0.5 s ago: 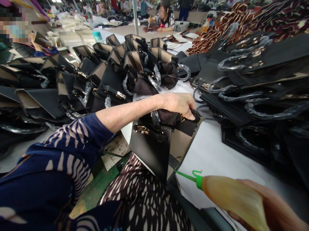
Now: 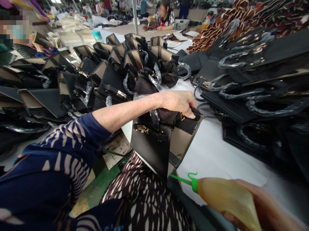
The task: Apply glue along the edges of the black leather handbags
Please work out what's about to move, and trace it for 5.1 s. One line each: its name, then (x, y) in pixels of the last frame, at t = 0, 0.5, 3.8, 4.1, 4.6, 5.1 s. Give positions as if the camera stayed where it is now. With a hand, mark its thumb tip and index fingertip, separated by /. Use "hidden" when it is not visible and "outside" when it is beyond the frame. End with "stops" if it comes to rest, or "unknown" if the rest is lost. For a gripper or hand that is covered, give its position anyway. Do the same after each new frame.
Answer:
glue squeeze bottle with green nozzle: hidden (231, 184) (216, 152) (219, 152) (228, 152) (216, 151)
black leather handbag with tan side panels: (163, 140) (166, 125) (176, 124) (168, 126) (159, 128) (161, 134)
left hand: (193, 118)/(189, 119) (197, 99)/(197, 101) (183, 111)/(192, 110) (194, 111)/(195, 113) (191, 113)/(196, 112) (191, 119)/(195, 117)

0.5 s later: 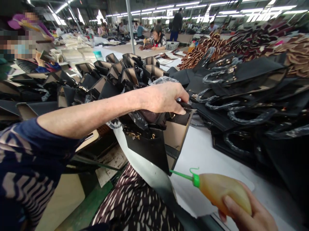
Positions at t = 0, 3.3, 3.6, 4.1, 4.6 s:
glue squeeze bottle with green nozzle: (221, 191) (205, 159) (208, 159) (216, 159) (206, 159)
black leather handbag with tan side panels: (157, 135) (167, 134) (160, 136) (152, 138) (154, 143)
left hand: (181, 112)/(181, 113) (173, 122)/(180, 121) (181, 122)/(183, 123) (179, 123)/(184, 122) (179, 128)/(183, 127)
right hand: (225, 195)/(218, 181) (213, 160)/(202, 155) (211, 157)/(204, 152) (217, 159)/(218, 156) (206, 159)/(211, 153)

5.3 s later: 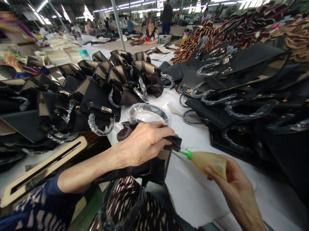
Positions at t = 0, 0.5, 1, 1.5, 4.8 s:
glue squeeze bottle with green nozzle: (208, 164) (207, 165) (212, 172) (204, 164) hidden
black leather handbag with tan side panels: (142, 159) (141, 168) (142, 169) (143, 171) (145, 168)
left hand: (167, 138)/(174, 137) (164, 148)/(171, 145) (162, 149)/(169, 146) (162, 151)/(168, 149) (164, 150)/(169, 145)
right hand: (206, 167)/(213, 156) (205, 166)/(209, 157) (210, 171)/(214, 164) (203, 165)/(208, 157) unknown

